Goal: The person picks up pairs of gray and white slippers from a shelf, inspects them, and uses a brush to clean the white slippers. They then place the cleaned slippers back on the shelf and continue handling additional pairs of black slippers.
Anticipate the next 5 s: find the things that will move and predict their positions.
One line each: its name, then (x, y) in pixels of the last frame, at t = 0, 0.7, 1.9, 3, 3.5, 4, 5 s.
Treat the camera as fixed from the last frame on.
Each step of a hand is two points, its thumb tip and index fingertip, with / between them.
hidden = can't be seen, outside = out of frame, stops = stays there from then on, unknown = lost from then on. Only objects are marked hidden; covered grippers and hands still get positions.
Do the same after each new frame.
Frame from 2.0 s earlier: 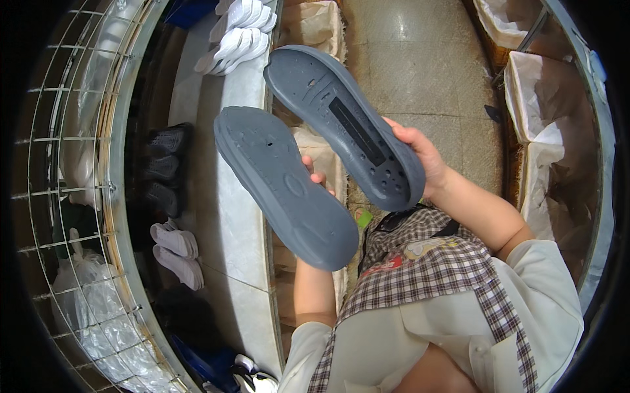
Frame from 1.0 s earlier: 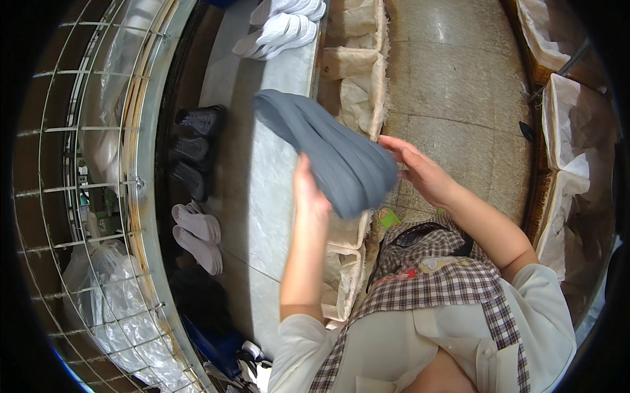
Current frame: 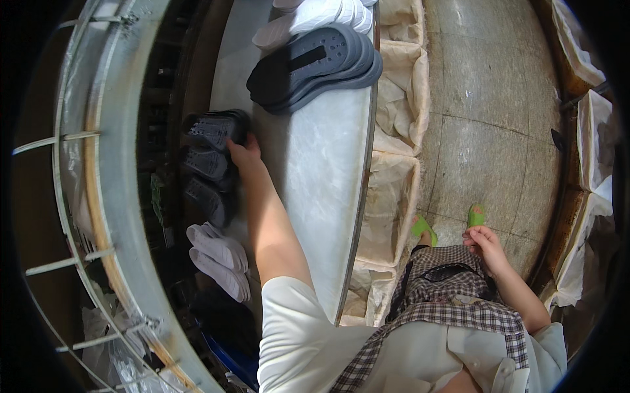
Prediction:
stack of gray slipper soles: (217, 129) (399, 236) (501, 219) (498, 231) (499, 264) (487, 263) (308, 119)
left hand: (228, 139)/(235, 138) (401, 303)/(373, 271) (448, 227)/(435, 181) (448, 216)/(434, 181) (506, 242)/(511, 211) (500, 243)/(511, 224) (271, 148)/(271, 150)
right hand: (473, 231)/(468, 233) (417, 229)/(393, 195) unknown

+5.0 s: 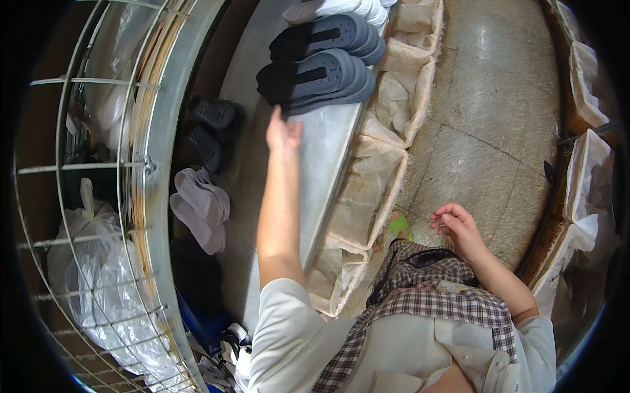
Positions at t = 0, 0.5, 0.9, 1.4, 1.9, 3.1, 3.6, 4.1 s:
stack of gray slipper soles: (216, 114) (220, 115) (299, 190) (400, 200) (467, 206) (462, 242) (449, 220) (410, 225)
left hand: (277, 106)/(276, 111) (229, 124)/(229, 134) (319, 250)/(296, 230) (367, 198)/(363, 177) (415, 177)/(423, 160) (441, 203)/(448, 180) (410, 187)/(431, 178) (386, 197)/(401, 189)
right hand: (445, 215)/(438, 214) (423, 206)/(418, 207) (364, 188)/(362, 176) (416, 223)/(412, 167) (479, 203)/(469, 147) (482, 211)/(475, 187) (472, 243)/(466, 183) (441, 257)/(433, 196)

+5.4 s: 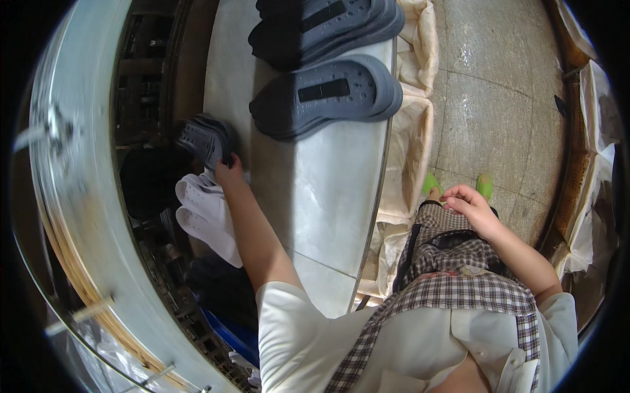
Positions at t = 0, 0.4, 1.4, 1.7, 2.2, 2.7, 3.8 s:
stack of gray slipper soles: (209, 140) (331, 272) (405, 389) outside outside outside outside
left hand: (213, 154)/(218, 150) (348, 277)/(334, 262) (390, 328)/(388, 305) (400, 327)/(386, 305) (410, 316)/(412, 299) (416, 325)/(414, 310) (424, 328)/(421, 302)
right hand: (450, 202)/(446, 199) (426, 231)/(416, 216) (449, 328)/(438, 295) (434, 352)/(432, 308) (446, 361)/(445, 320) (448, 364)/(450, 321) (477, 349)/(466, 322)

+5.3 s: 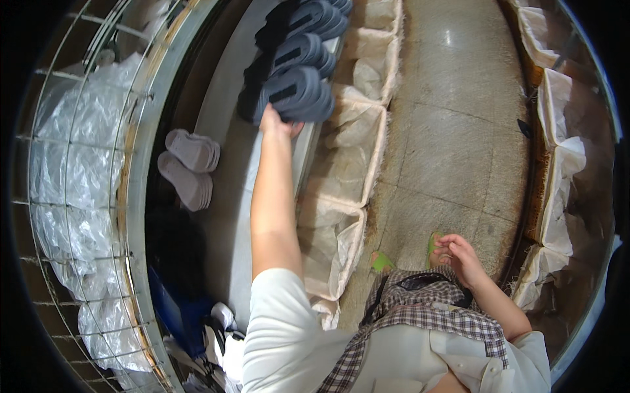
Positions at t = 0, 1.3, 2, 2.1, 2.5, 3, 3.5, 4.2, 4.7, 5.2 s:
stack of white slipper soles: (193, 150) (319, 237) (348, 219) (347, 222) (354, 226) (358, 222) (349, 213) (365, 220) (391, 229) (396, 229)
left hand: (269, 100)/(283, 104) (337, 303)/(306, 273) (350, 233)/(341, 209) (350, 231)/(345, 208) (353, 232)/(361, 213) (348, 229)/(351, 211) (347, 234)/(339, 210) (365, 245)/(353, 220) (374, 258)/(365, 234) (378, 256)/(361, 229)
right hand: (450, 243)/(442, 239) (336, 223)/(314, 228) (394, 264)/(388, 206) (398, 254)/(394, 202) (389, 254)/(382, 203) (387, 257)/(381, 204) (398, 286)/(390, 203) (415, 279)/(402, 213) (421, 278)/(406, 217) (421, 275)/(409, 217)

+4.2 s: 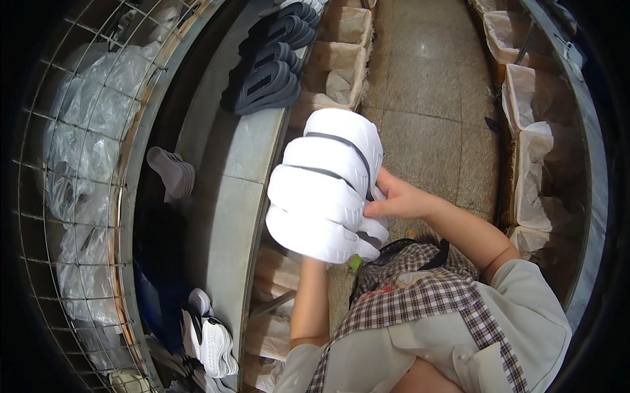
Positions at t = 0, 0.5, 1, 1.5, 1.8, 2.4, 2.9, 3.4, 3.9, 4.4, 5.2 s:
stack of white slipper soles: (325, 185) (348, 191) (352, 190) (345, 198) (338, 200) (315, 201) (303, 192) (291, 191) (291, 186) (302, 187) (305, 182)
left hand: (326, 206)/(315, 187) (336, 221)/(328, 202) (338, 215)/(322, 193) (327, 206)/(333, 190) (312, 207)/(314, 189) (253, 210)/(272, 185) (237, 215)/(256, 183) (228, 215)/(245, 179) (239, 211)/(252, 179) (248, 208)/(269, 174) (211, 238)/(223, 208)
right hand: (364, 211)/(351, 165) (372, 214)/(355, 169) (373, 215)/(358, 169) (379, 187)/(359, 172) (367, 180)/(353, 177) (368, 153)/(336, 174) (368, 159)/(336, 176) (373, 165)/(338, 177) (372, 166)/(330, 170) (370, 164)/(334, 173) (381, 151)/(352, 160)

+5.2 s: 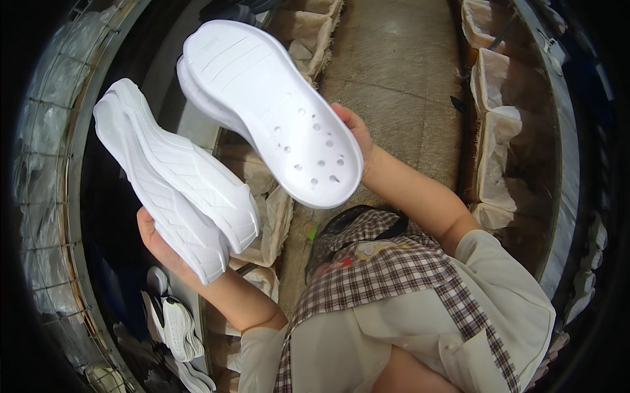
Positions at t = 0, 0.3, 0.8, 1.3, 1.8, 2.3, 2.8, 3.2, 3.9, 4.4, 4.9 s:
stack of white slipper soles: (246, 138) (246, 138) (251, 141) (258, 152) (258, 153) (258, 154) (233, 160) (236, 156) (267, 163) (261, 162) (248, 163)
left hand: (149, 204)/(161, 170) (155, 209)/(165, 176) (156, 215)/(168, 175) (158, 210)/(171, 176) (159, 208)/(170, 176) (162, 209)/(174, 174) (178, 196)/(188, 162) (191, 189)/(193, 161) (256, 168)/(264, 150) (239, 163)/(253, 149) (204, 180)/(231, 149)
right hand: (332, 107)/(299, 115) (339, 98)/(292, 104) (330, 93)/(284, 103) (331, 92)/(290, 95) unknown

